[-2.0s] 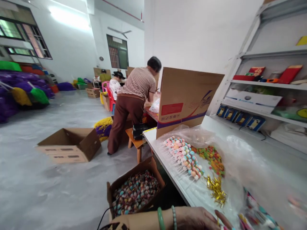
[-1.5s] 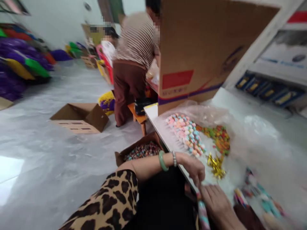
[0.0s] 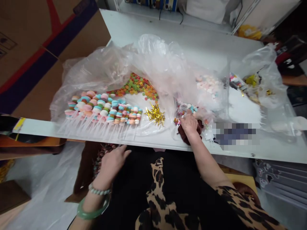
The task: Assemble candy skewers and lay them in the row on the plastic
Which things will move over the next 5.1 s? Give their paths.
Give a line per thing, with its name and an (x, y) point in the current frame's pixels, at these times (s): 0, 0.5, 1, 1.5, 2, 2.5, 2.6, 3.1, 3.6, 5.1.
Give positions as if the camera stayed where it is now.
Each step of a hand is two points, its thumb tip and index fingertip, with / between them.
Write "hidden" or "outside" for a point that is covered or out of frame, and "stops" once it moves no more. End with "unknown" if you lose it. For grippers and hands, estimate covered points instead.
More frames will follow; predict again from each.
pastel marshmallow skewer: (138, 116) (138, 116) (138, 116) (138, 115) (148, 117) (140, 119) (138, 119) (133, 117) (140, 119) (148, 110)
clear candy wrapper with colorful print: hidden (179, 131) (136, 143) (120, 143) (138, 128) (138, 125) (135, 125) (130, 123) (138, 126) (136, 124)
left hand: (128, 151)/(127, 151) (167, 134)/(168, 134) (133, 133)/(132, 138) (118, 138)/(116, 137) (137, 123)/(138, 125) (133, 120)/(134, 120) (131, 119)/(131, 119) (125, 117)/(131, 122) (141, 122)/(139, 120) (137, 118)/(140, 120)
right hand: (183, 117)/(189, 111) (179, 123)/(180, 119) (141, 133)/(141, 133) (140, 128)/(138, 129) (150, 132)/(152, 131) (147, 129)/(149, 130) (145, 130)/(148, 131) (146, 128)/(147, 129) (147, 129)/(148, 130) (142, 126)/(148, 125)

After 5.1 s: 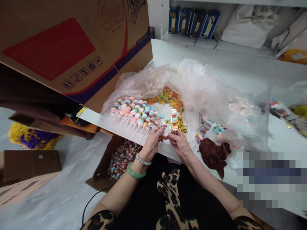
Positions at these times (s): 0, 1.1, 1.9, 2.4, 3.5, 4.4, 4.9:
pastel marshmallow skewer: (174, 121) (166, 121) (169, 119) (179, 123) (169, 133) (166, 132) (164, 135)
clear candy wrapper with colorful print: (162, 131) (162, 131) (163, 133) (159, 124) (153, 124) (155, 125) (155, 128)
left hand: (165, 126)/(165, 128) (165, 126)/(163, 130) (166, 126)/(166, 129) (155, 121)/(155, 122) (152, 120)/(150, 121) (151, 123)/(152, 126) (156, 125)/(155, 127)
right hand: (167, 134)/(172, 134) (165, 133)/(166, 132) (168, 130)/(168, 132) (181, 135)/(181, 140) (181, 143)/(175, 141) (175, 142)/(173, 142) (173, 143)/(171, 144)

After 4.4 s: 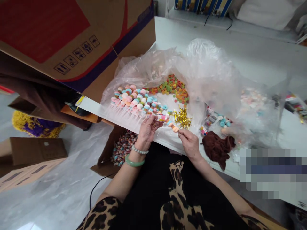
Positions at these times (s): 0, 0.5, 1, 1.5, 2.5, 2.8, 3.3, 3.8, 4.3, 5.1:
pastel marshmallow skewer: (170, 125) (167, 127) (167, 127) (167, 123) (166, 126) (164, 123) (163, 122) (164, 120) (164, 121) (162, 125)
clear candy wrapper with colorful print: (159, 117) (158, 119) (158, 121) (162, 120) (163, 123) (163, 122) (164, 122) (165, 120) (165, 122) (164, 126)
left hand: (154, 114)/(155, 118) (160, 117)/(158, 119) (162, 121)/(161, 123) (164, 121)/(166, 124) (162, 120)/(161, 120) (165, 122)/(165, 122) (172, 126)/(169, 128) (175, 129)/(173, 127) (173, 126)/(170, 130) (169, 123)/(173, 126)
right hand: (180, 135)/(177, 134) (177, 136)/(175, 137) (176, 135)/(175, 136) (174, 134)/(174, 134) (174, 138)/(175, 137) (170, 134)/(171, 134) (172, 132)/(171, 134) (174, 131)/(172, 124) (176, 135)/(175, 123) (172, 134)/(171, 132)

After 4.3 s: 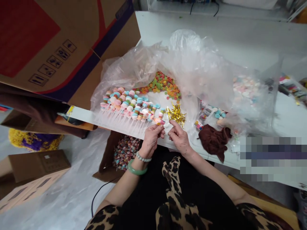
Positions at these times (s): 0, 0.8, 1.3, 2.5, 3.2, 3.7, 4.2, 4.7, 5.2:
pastel marshmallow skewer: (156, 121) (155, 124) (156, 126) (172, 119) (157, 116) (166, 115) (170, 117) (164, 166) (164, 125)
clear candy wrapper with colorful print: (157, 121) (156, 126) (156, 126) (172, 119) (157, 116) (166, 115) (170, 117) (165, 167) (164, 125)
gold twist tie: hidden hidden hidden hidden hidden (165, 124) (161, 135) (155, 151) (149, 129)
left hand: (166, 125)/(164, 129) (161, 122)/(167, 124) (165, 127)/(168, 130) (169, 131)/(169, 135) (157, 123)/(156, 128) (167, 123)/(164, 129) (165, 124)/(162, 132) (156, 150)/(152, 150) unknown
right hand: (170, 133)/(168, 121) (166, 133)/(164, 130) (163, 132)/(165, 137) (166, 123)/(168, 119) (190, 104)/(188, 105) (167, 126)/(167, 129) (164, 128)/(165, 126) (160, 150)/(159, 150) (150, 131)/(153, 137)

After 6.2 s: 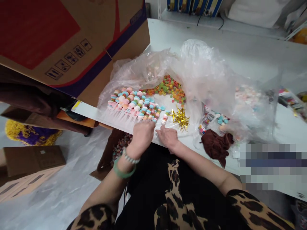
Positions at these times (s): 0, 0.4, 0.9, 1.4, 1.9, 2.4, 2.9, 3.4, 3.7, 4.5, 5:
pastel marshmallow skewer: (164, 120) (171, 122) (181, 124) (176, 126) (173, 127) (171, 126) (210, 120) (223, 121) (207, 116) (207, 120) (187, 115)
blue marshmallow: (166, 110) (169, 112) (173, 115) (167, 117) (167, 121) (169, 121) (210, 112) (223, 112) (204, 108) (203, 113) (186, 106)
clear candy wrapper with colorful print: hidden hidden hidden hidden hidden hidden hidden hidden hidden (202, 131) (185, 135)
left hand: (153, 126)/(154, 126) (165, 105)/(166, 108) (177, 117)/(175, 115) (168, 116)/(167, 116) (168, 116)/(168, 119) (171, 118)/(170, 119) (183, 132)/(179, 131) (216, 147)/(212, 145) (208, 143)/(209, 145) (202, 132)/(199, 131) (189, 132)/(187, 130)
right hand: (159, 129)/(163, 128) (173, 130)/(172, 132) (188, 134)/(186, 135) (186, 136)/(183, 137) (180, 137)/(179, 139) (176, 136)/(176, 139) (209, 127)/(209, 128) (220, 125)/(217, 130) (206, 123)/(207, 124) (207, 126)/(205, 130) (186, 126)/(185, 125)

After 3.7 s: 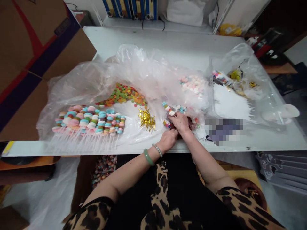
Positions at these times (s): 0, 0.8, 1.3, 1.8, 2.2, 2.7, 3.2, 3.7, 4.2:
pastel marshmallow skewer: (169, 110) (165, 115) (145, 117) (141, 117) (144, 113) (140, 113) (138, 117) (140, 116) (148, 119)
blue marshmallow: (165, 104) (160, 109) (140, 108) (136, 109) (141, 105) (136, 106) (133, 110) (135, 109) (143, 111)
clear candy wrapper with colorful print: hidden (163, 127) (147, 136) (129, 133) (128, 127) (132, 128) (125, 129) (136, 133) (122, 124)
left hand: (176, 134)/(178, 136) (160, 128)/(161, 127) (147, 132)/(148, 130) (132, 125)/(133, 129) (132, 123)/(134, 123) (137, 124)/(136, 128) (126, 122)/(125, 126) (133, 124)/(136, 127) (117, 119)/(118, 123)
right hand: (169, 117)/(172, 117) (165, 121)/(166, 124) (144, 127)/(146, 126) (139, 128)/(142, 127) (140, 129)/(144, 124) (137, 129)/(140, 125) (138, 128)/(140, 129) (139, 126)/(141, 128) (150, 129)/(153, 135)

